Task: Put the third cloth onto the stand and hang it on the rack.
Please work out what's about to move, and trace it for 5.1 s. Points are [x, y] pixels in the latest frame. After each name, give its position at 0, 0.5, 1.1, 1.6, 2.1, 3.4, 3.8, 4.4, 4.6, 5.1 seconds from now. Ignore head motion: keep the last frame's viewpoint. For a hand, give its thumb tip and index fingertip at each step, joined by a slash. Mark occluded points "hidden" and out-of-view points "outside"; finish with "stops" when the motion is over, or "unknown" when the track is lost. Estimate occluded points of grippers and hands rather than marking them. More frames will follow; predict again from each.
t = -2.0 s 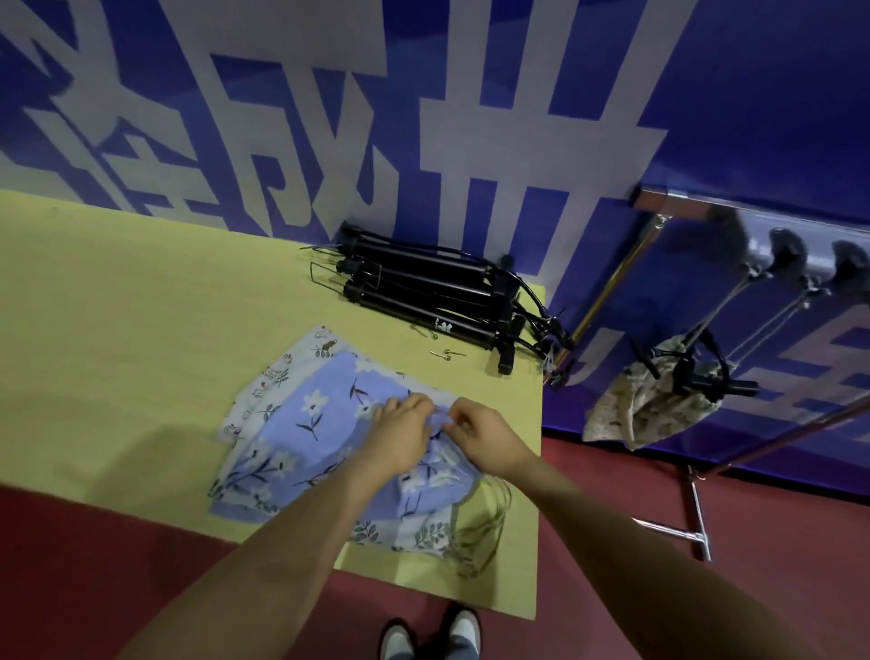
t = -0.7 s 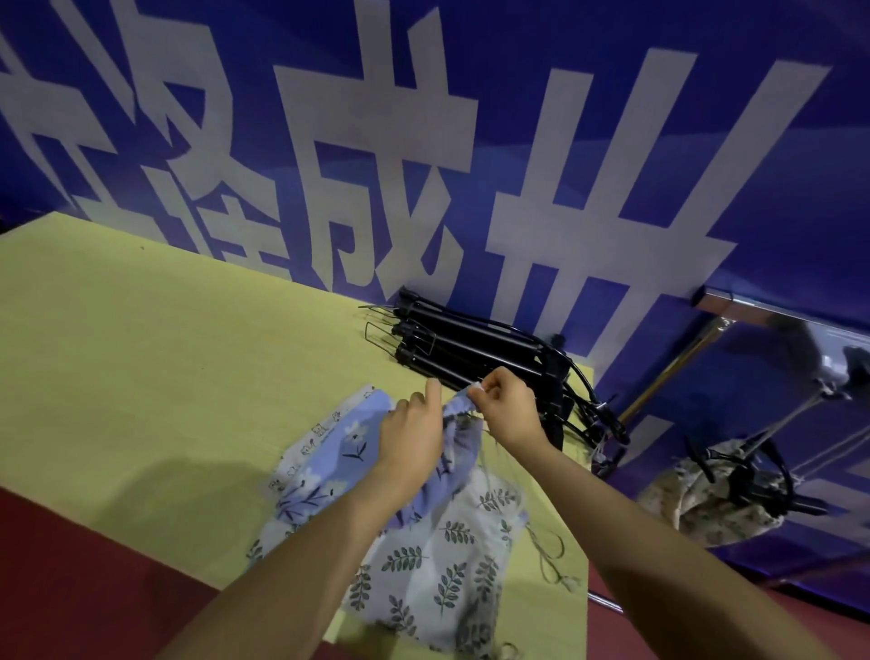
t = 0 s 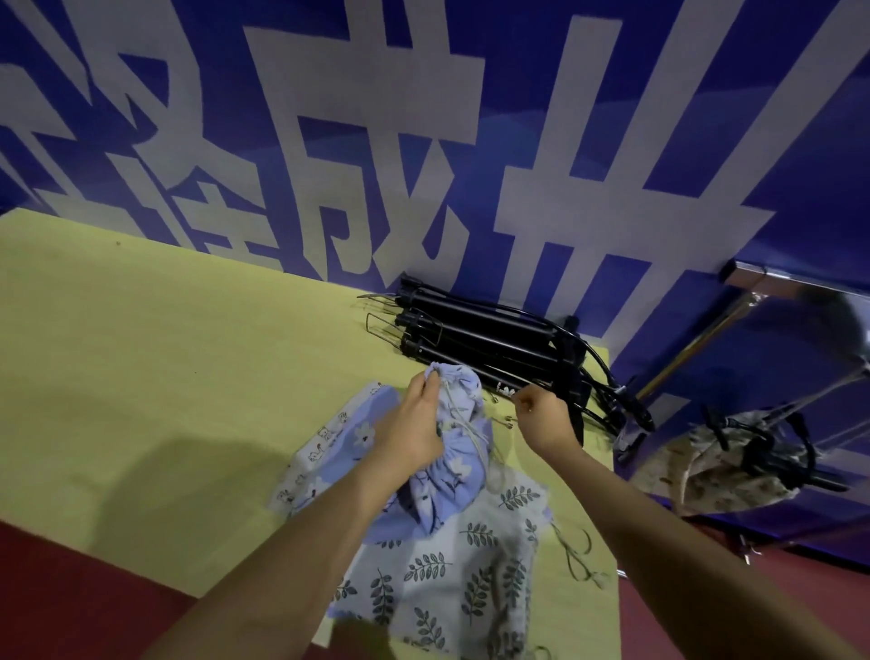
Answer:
blue floral drawstring bag: [428, 469] [427, 472] [429, 477] [420, 465] [402, 431] [425, 432] [421, 437] [424, 443] [421, 454] [400, 480]
black hand pump: [487, 310] [487, 310] [487, 310] [487, 310] [487, 310] [489, 318] [490, 325] [541, 333] [563, 348] [553, 425]
small metal inflation needle: [506, 420] [494, 410] [475, 394] hidden hidden hidden hidden hidden hidden hidden
left hand: [432, 428]/[433, 363] [446, 442]/[449, 374] [465, 433]/[457, 347] [432, 423]/[435, 336] [388, 348]/[398, 290] [424, 352]/[415, 333] [422, 346]/[422, 322] [433, 383]/[427, 322] [437, 390]/[423, 324] [408, 426]/[420, 336]
right hand: [523, 402]/[511, 404] [515, 425]/[514, 421] [484, 397]/[477, 399] [445, 415]/[438, 401] [455, 381]/[458, 389] [497, 362]/[493, 335] [486, 338]/[496, 315] [527, 344]/[540, 324] [548, 365]/[558, 337] [544, 431]/[532, 402]

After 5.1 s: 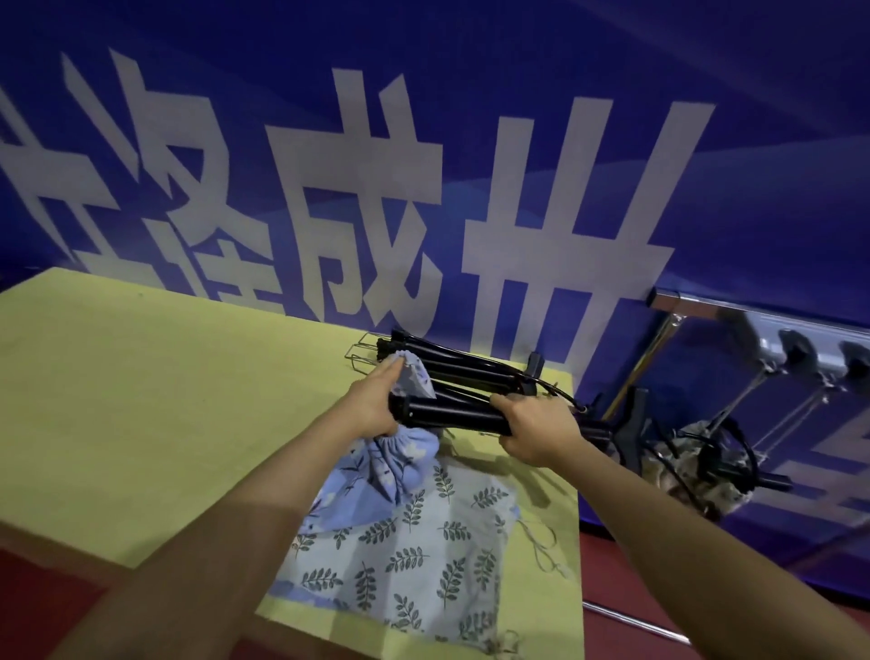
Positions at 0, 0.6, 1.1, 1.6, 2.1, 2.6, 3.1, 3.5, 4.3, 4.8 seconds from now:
blue floral drawstring bag: [381, 472] [403, 449] [374, 443] [362, 435] [369, 440] [359, 426] [356, 409] [365, 405] [342, 380] [351, 382]
black hand pump: [510, 422] [484, 341] [429, 289] [397, 280] [411, 295] [396, 320] [369, 313] [358, 317] [362, 273] [379, 264]
left hand: [388, 425]/[398, 352] [436, 382]/[427, 364] [408, 359]/[402, 346] [382, 349]/[373, 339] [387, 357]/[382, 345] [373, 351]/[370, 307] [343, 316]/[356, 245] [352, 307]/[339, 267] [373, 293]/[351, 272] [391, 279]/[374, 250]
right hand: [502, 426]/[492, 404] [463, 353]/[455, 346] [406, 370]/[422, 359] [436, 339]/[431, 336] [402, 292]/[409, 287] [391, 307]/[405, 308] [359, 335]/[384, 337] [423, 309]/[413, 298] [382, 128]/[397, 180] [348, 127]/[373, 166]

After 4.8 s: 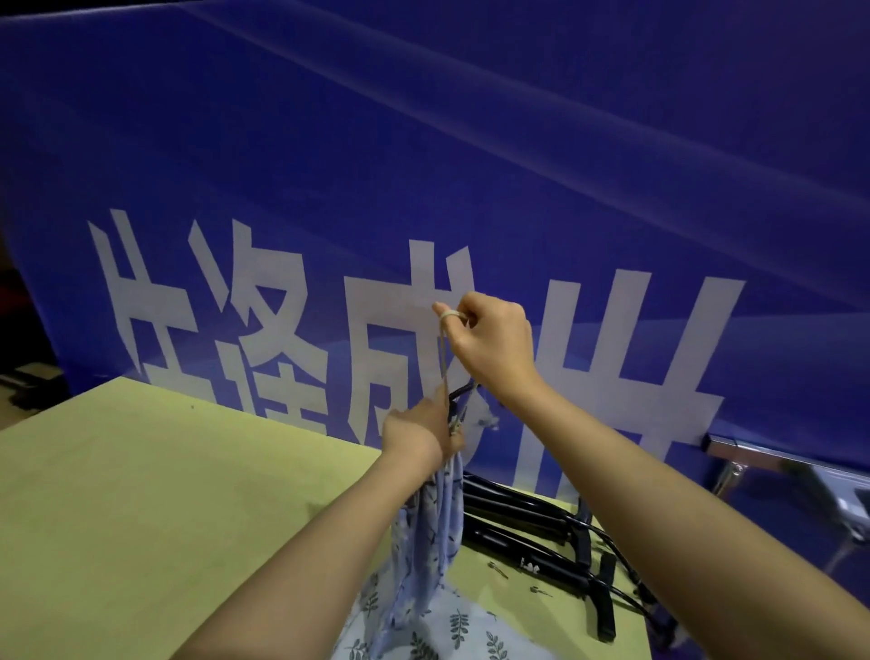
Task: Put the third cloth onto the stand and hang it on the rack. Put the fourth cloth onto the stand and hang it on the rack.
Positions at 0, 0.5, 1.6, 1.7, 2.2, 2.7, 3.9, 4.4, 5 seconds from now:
blue floral drawstring bag: [428, 538] [424, 536] outside outside outside outside outside stops
white leaf-print drawstring bag: [449, 630] [449, 630] [449, 630] [449, 630] [449, 630] [449, 630] [449, 630] [449, 630] outside
black hand pump: [454, 412] [450, 397] [798, 530] [835, 636] outside outside outside stops
left hand: [455, 420]/[438, 390] [455, 413]/[420, 389] outside/[778, 480] outside/[852, 549] outside outside outside [643, 620]/[648, 634] outside
right hand: [441, 302]/[459, 332] [480, 280]/[485, 320] outside outside outside outside outside [711, 634]/[706, 641] outside

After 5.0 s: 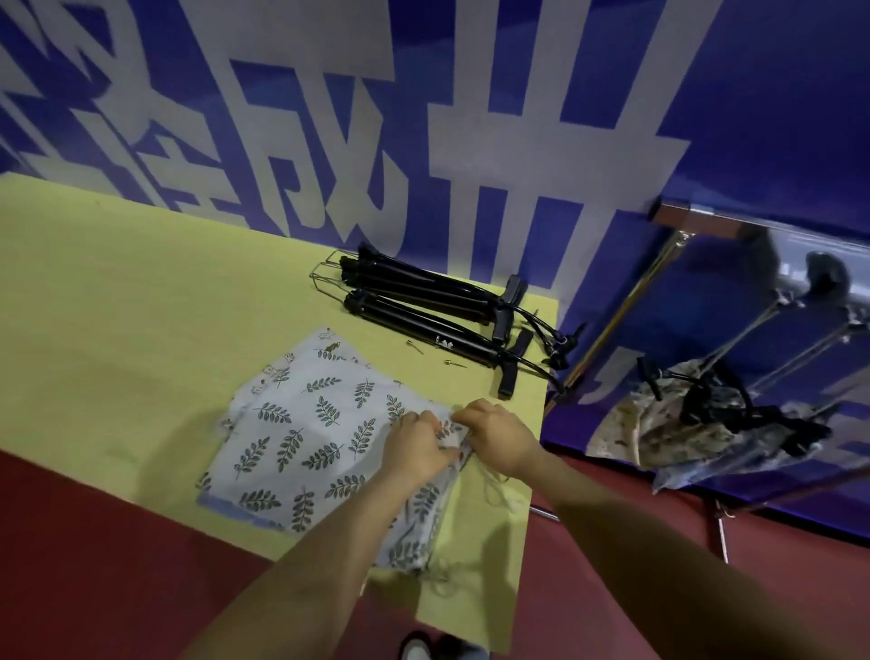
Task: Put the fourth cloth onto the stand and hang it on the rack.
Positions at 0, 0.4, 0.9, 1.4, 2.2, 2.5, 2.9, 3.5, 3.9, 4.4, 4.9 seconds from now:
white leaf-print drawstring bag: [319, 449] [317, 445] [338, 437] [357, 425] [366, 429] [369, 426] [370, 418] [357, 421] [349, 421] [342, 407] [348, 404]
black hand pump with white logo: [427, 332] [427, 332] [427, 332] [427, 332] [427, 332] [427, 332] [427, 332] [428, 324] [426, 313] [449, 298] [457, 329]
left hand: [459, 444]/[438, 424] [439, 407]/[429, 394] [375, 393]/[405, 367] [352, 331]/[363, 305] [384, 347]/[402, 318] [377, 349]/[393, 311] [363, 332]/[372, 300] [342, 287]/[348, 275] [340, 294]/[349, 282] [340, 300]/[344, 258] [368, 335]/[382, 267]
right hand: [474, 433]/[450, 416] [447, 387]/[453, 395] [443, 374]/[433, 373] [466, 356]/[462, 351] [469, 342]/[460, 338] [408, 342]/[415, 353] [394, 322]/[400, 320] [412, 331]/[422, 311] [408, 325]/[418, 297] [425, 308]/[438, 282] [436, 341]/[435, 309]

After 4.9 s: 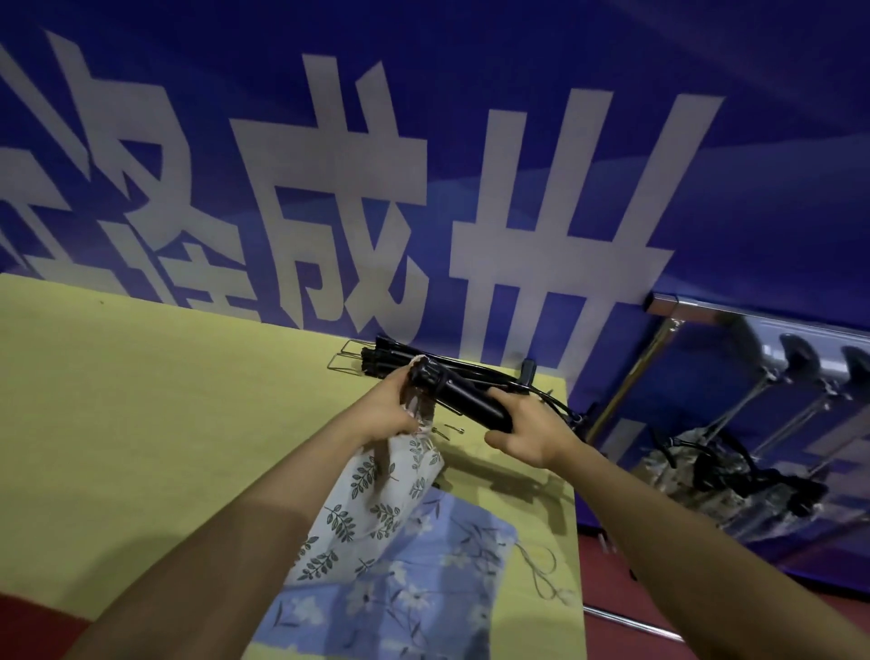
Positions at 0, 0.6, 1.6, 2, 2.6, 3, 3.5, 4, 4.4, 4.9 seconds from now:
white leaf-print drawstring bag: [374, 497] [358, 504] [361, 490] [342, 486] [338, 473] [333, 466] [339, 446] [338, 443] [351, 433] [340, 455]
black hand pump with white logo: [500, 418] [498, 408] [454, 328] [405, 290] [359, 278] [367, 275] [381, 268] [368, 266] [391, 291] [393, 328]
left hand: [417, 429]/[422, 362] [377, 400]/[390, 389] [411, 389]/[399, 367] [393, 381]/[382, 362] [365, 370]/[351, 350] [364, 362]/[350, 345] [368, 351]/[356, 331] [359, 342]/[344, 331] [357, 357]/[347, 338] [345, 399]/[360, 348]
right hand: [483, 431]/[476, 399] [471, 411]/[457, 380] [450, 370]/[439, 349] [389, 373]/[394, 359] [378, 360]/[377, 343] [373, 333]/[376, 337] [393, 315]/[390, 313] [403, 349]/[397, 341] [389, 323]/[377, 316] [366, 343]/[385, 343]

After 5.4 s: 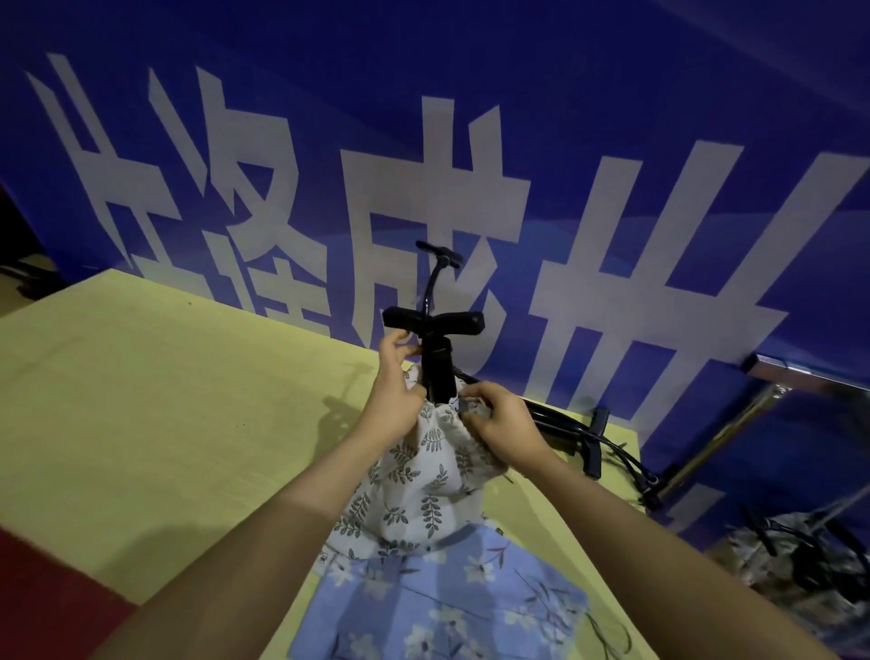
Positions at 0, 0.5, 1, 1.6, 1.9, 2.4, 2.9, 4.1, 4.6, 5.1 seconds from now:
white leaf-print drawstring bag: [421, 476] [433, 477] [443, 482] [444, 488] [448, 492] [473, 475] [481, 475] [473, 479] [506, 454] [542, 455]
black hand pump with white logo: [438, 378] [478, 389] [472, 376] [468, 376] [470, 376] [484, 368] [471, 375] [493, 379] [517, 355] [530, 361]
left hand: [420, 383]/[412, 332] [437, 382]/[467, 325] [460, 373]/[488, 304] [454, 376]/[478, 316] [489, 377]/[479, 330] [487, 375]/[495, 330] [471, 383]/[488, 331] [529, 407]/[494, 348] [548, 332]/[495, 300] [560, 304]/[541, 305]
right hand: [466, 414]/[458, 393] [496, 399]/[500, 410] [492, 399]/[480, 393] [517, 408]/[522, 406] [521, 423]/[514, 422] [565, 377]/[567, 390] [582, 356]/[570, 352] [543, 233]/[562, 292] [515, 217]/[537, 262] [545, 199]/[577, 240]

